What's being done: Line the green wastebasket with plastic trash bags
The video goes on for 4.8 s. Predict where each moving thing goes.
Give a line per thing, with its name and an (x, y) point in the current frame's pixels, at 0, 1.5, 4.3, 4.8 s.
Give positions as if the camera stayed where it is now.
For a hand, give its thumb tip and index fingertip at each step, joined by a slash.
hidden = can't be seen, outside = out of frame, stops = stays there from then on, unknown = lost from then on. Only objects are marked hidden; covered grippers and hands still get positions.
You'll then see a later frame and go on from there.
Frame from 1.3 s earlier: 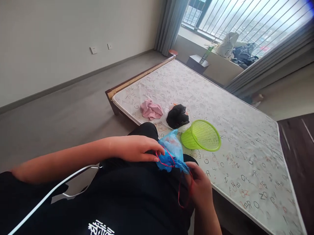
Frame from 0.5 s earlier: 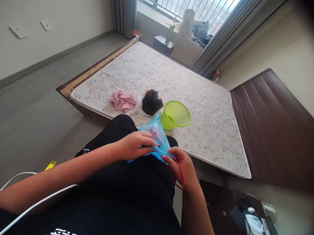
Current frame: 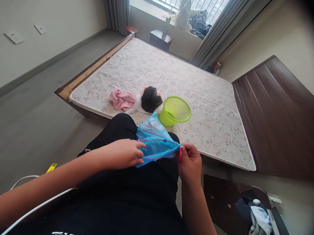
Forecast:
blue drawstring trash bag: (156, 141) (161, 136) (138, 137) (151, 131)
left hand: (144, 161)/(140, 163) (157, 144)/(158, 139) unknown
right hand: (180, 146)/(178, 148) (163, 145)/(173, 130) (179, 136)/(176, 139) (181, 138)/(178, 142)

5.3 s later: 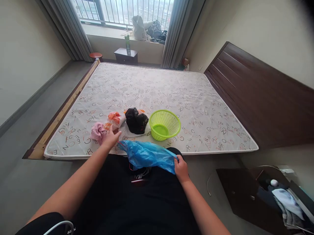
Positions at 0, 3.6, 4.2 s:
blue drawstring trash bag: (149, 156) (115, 126) (115, 126)
left hand: (123, 131)/(115, 125) (106, 137)/(105, 135) (136, 134)/(134, 132)
right hand: (174, 157)/(174, 161) (179, 162)/(177, 157) (180, 161)/(178, 157)

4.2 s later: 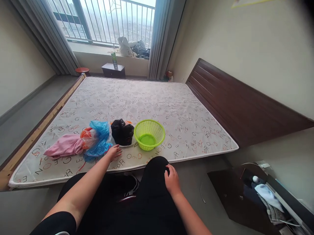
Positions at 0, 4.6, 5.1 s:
white plastic bag with orange print: (123, 145) (130, 173) (128, 167)
left hand: (122, 147)/(120, 144) (124, 179)/(124, 175) unknown

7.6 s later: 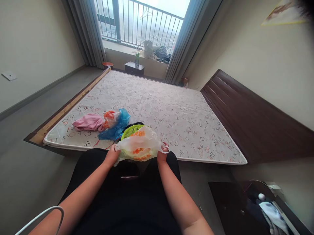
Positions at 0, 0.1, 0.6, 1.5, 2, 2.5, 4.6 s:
green wastebasket: (136, 140) (136, 140) (140, 143) (131, 152) (132, 161) (133, 162) (136, 156)
white plastic bag with orange print: (140, 145) (140, 145) (140, 146) (128, 154) (129, 162) (130, 163) (133, 156)
left hand: (120, 150)/(119, 146) (118, 148)/(116, 141) (129, 146)/(130, 147) (118, 135)/(119, 134) (124, 141)/(122, 145) (120, 148)/(116, 151) (143, 152)/(144, 150)

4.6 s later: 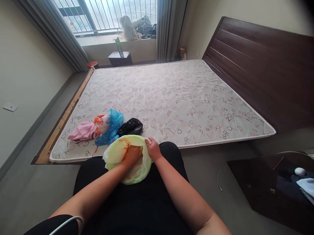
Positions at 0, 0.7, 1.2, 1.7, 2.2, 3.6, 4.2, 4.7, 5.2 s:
green wastebasket: (129, 159) (130, 155) (125, 158) (120, 169) (134, 141) (139, 133) (139, 144) (139, 143) (123, 159)
white plastic bag with orange print: (127, 159) (127, 158) (128, 162) (130, 163) (155, 135) (148, 133) (138, 142) (142, 139) (139, 149)
black plastic bag: (131, 128) (131, 128) (131, 128) (131, 128) (131, 128) hidden hidden (145, 143) (137, 153)
right hand: (145, 139)/(144, 142) (145, 139)/(143, 141) (144, 140)/(143, 142) (143, 146)/(145, 144) (167, 141)/(171, 137) (162, 140)/(165, 135) (155, 144)/(156, 139) (160, 142)/(160, 138) (156, 144)/(157, 139)

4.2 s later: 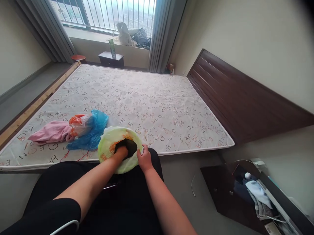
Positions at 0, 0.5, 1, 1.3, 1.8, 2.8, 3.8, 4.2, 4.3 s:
green wastebasket: (121, 150) (122, 149) (102, 165) (95, 166) (88, 154) stops
white plastic bag with orange print: (120, 148) (125, 145) (120, 155) (117, 153) (118, 155) (99, 152) (108, 150) (106, 151) (105, 151)
black plastic bag: hidden (128, 148) (118, 160) (120, 158) (117, 157) (106, 153) stops
right hand: (138, 150)/(140, 145) (143, 148)/(144, 144) (138, 150)/(141, 145) (135, 151)/(136, 148) (138, 147)/(138, 145) (117, 139)/(121, 130) (118, 144)/(115, 133) (143, 135)/(147, 135) (146, 133)/(149, 132)

